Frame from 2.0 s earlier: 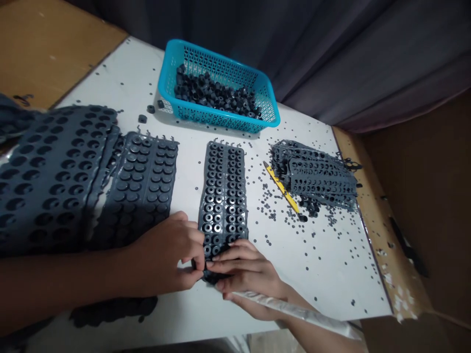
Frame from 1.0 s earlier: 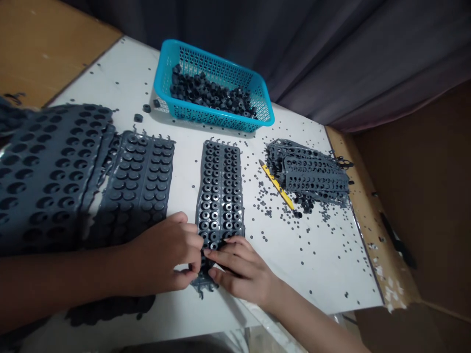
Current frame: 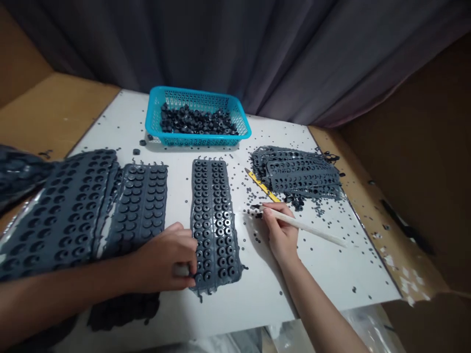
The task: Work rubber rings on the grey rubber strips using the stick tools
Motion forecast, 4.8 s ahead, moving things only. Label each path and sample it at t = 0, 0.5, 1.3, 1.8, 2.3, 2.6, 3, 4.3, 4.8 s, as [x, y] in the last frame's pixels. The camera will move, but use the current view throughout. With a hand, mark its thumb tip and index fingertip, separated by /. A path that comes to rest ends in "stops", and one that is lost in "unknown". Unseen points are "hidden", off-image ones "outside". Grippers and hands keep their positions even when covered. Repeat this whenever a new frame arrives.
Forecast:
white stick tool: [298, 225] [286, 276] [250, 311] [254, 302] [247, 286] [256, 288] [342, 228] [320, 247] [345, 213]
left hand: [195, 277]/[191, 275] [188, 311]/[197, 295] [188, 329]/[200, 299] [189, 327]/[198, 297] [189, 325]/[197, 300] [188, 326]/[198, 301] [180, 334]/[180, 325] [341, 271]/[329, 230] [291, 291]/[323, 273]
right hand: [267, 209]/[263, 208] [240, 275]/[238, 274] [210, 326]/[209, 307] [209, 318]/[207, 303] [208, 294]/[203, 287] [213, 291]/[205, 282] [311, 212]/[306, 213] [357, 212]/[342, 201] [357, 213]/[341, 208]

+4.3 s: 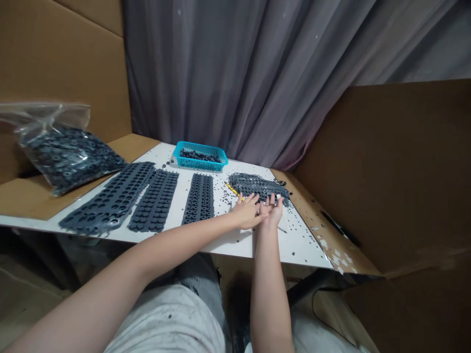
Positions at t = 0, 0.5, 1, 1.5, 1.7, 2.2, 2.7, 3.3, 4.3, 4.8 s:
white stick tool: [269, 226] [273, 195] [269, 196] [268, 199] [246, 197] [210, 225] [210, 230] [211, 234] [270, 262] [297, 272]
left hand: [268, 219]/[266, 204] [241, 231]/[255, 215] [205, 245]/[223, 228] [175, 257]/[189, 237] [175, 252]/[185, 230] [176, 247]/[183, 224] [171, 244]/[180, 235] [177, 242]/[177, 245] [224, 265]/[223, 273] [102, 285]/[109, 256]
right hand: [281, 196]/[274, 192] [277, 193]/[271, 193] [270, 191]/[266, 191] [258, 189]/[257, 191] [249, 187]/[250, 192] [208, 230]/[210, 241] [201, 237]/[198, 246] [190, 248]/[179, 246] [242, 258]/[239, 253] [267, 252]/[265, 252]

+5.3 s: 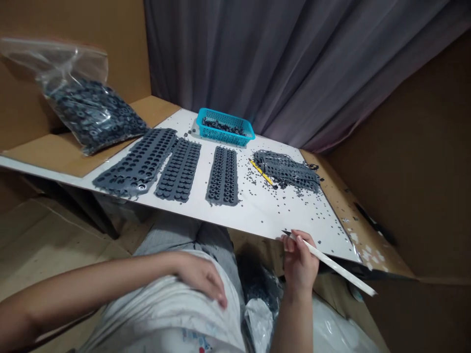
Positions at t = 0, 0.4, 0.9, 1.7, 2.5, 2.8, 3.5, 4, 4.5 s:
white stick tool: [328, 261] [333, 260] [277, 204] [274, 210] [264, 212] [262, 213] [237, 221] [198, 186] [247, 93]
grey rubber ring strip: [223, 175] [223, 175] [223, 175] [226, 108] [238, 97] [186, 81] [151, 144] [138, 156] [139, 155]
grey rubber ring strip: [179, 169] [179, 169] [179, 169] [179, 169] [179, 169] [179, 169] [179, 169] [181, 154] [237, 128]
left hand: [217, 289]/[218, 291] [228, 269]/[232, 259] [214, 210]/[218, 210] [234, 59]/[234, 70] [246, 47]/[244, 54] outside/[180, 3] [112, 145]/[121, 149] [116, 179]/[116, 168] [132, 168]/[136, 154]
right hand: [298, 236]/[293, 234] [306, 234]/[302, 231] [249, 195]/[248, 199] [266, 185]/[259, 187] [257, 188]/[251, 191] [257, 188]/[251, 192] [225, 195]/[223, 193] [194, 172]/[193, 174] [251, 80]/[257, 76]

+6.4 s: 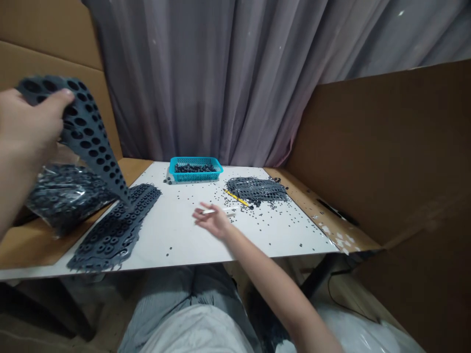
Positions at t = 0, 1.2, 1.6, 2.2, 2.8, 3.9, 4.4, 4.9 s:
white stick tool: [217, 214] [189, 192] [214, 176] [258, 174] [229, 193] [238, 230] [242, 233] [243, 236]
grey rubber ring strip: hidden [82, 161] [130, 153] [171, 147] [200, 222] [201, 208] stops
right hand: [212, 199]/[211, 193] [175, 183]/[174, 182] [186, 177]/[187, 173] [245, 170]/[237, 167] [216, 193]/[216, 198] [219, 230]/[217, 228] [221, 232]/[219, 233] [220, 233]/[220, 234]

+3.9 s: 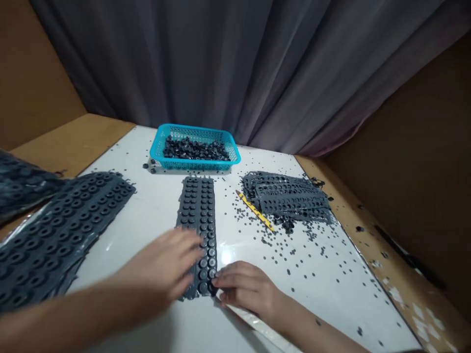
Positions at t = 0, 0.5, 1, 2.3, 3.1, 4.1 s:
white stick tool: [261, 327] [271, 341] [270, 343] [268, 308] [256, 313] [256, 284]
left hand: [192, 248]/[207, 232] [191, 339]/[215, 302] [196, 346]/[214, 305] [200, 350]/[214, 303] [199, 350]/[210, 304] outside/[215, 306]
right hand: [222, 306]/[219, 304] [225, 314]/[223, 316] [224, 315]/[223, 317] [229, 313]/[231, 305] [218, 290]/[214, 287] [224, 291]/[225, 285]

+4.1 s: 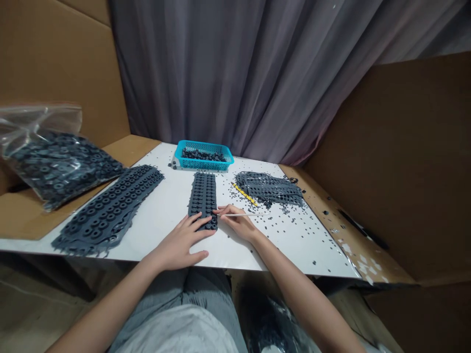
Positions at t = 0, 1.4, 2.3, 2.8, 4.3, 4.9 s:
white stick tool: [239, 215] [237, 220] [244, 203] [241, 199] [238, 218] [245, 190]
left hand: [205, 253]/[215, 233] [206, 253]/[216, 232] [206, 207]/[210, 210] [211, 209]/[211, 209] [212, 209]/[216, 193] [211, 208]/[214, 192]
right hand: [221, 216]/[221, 218] [219, 215]/[217, 218] [222, 200]/[224, 203] [222, 204]/[224, 202] [219, 212]/[216, 211] [225, 187]/[226, 189]

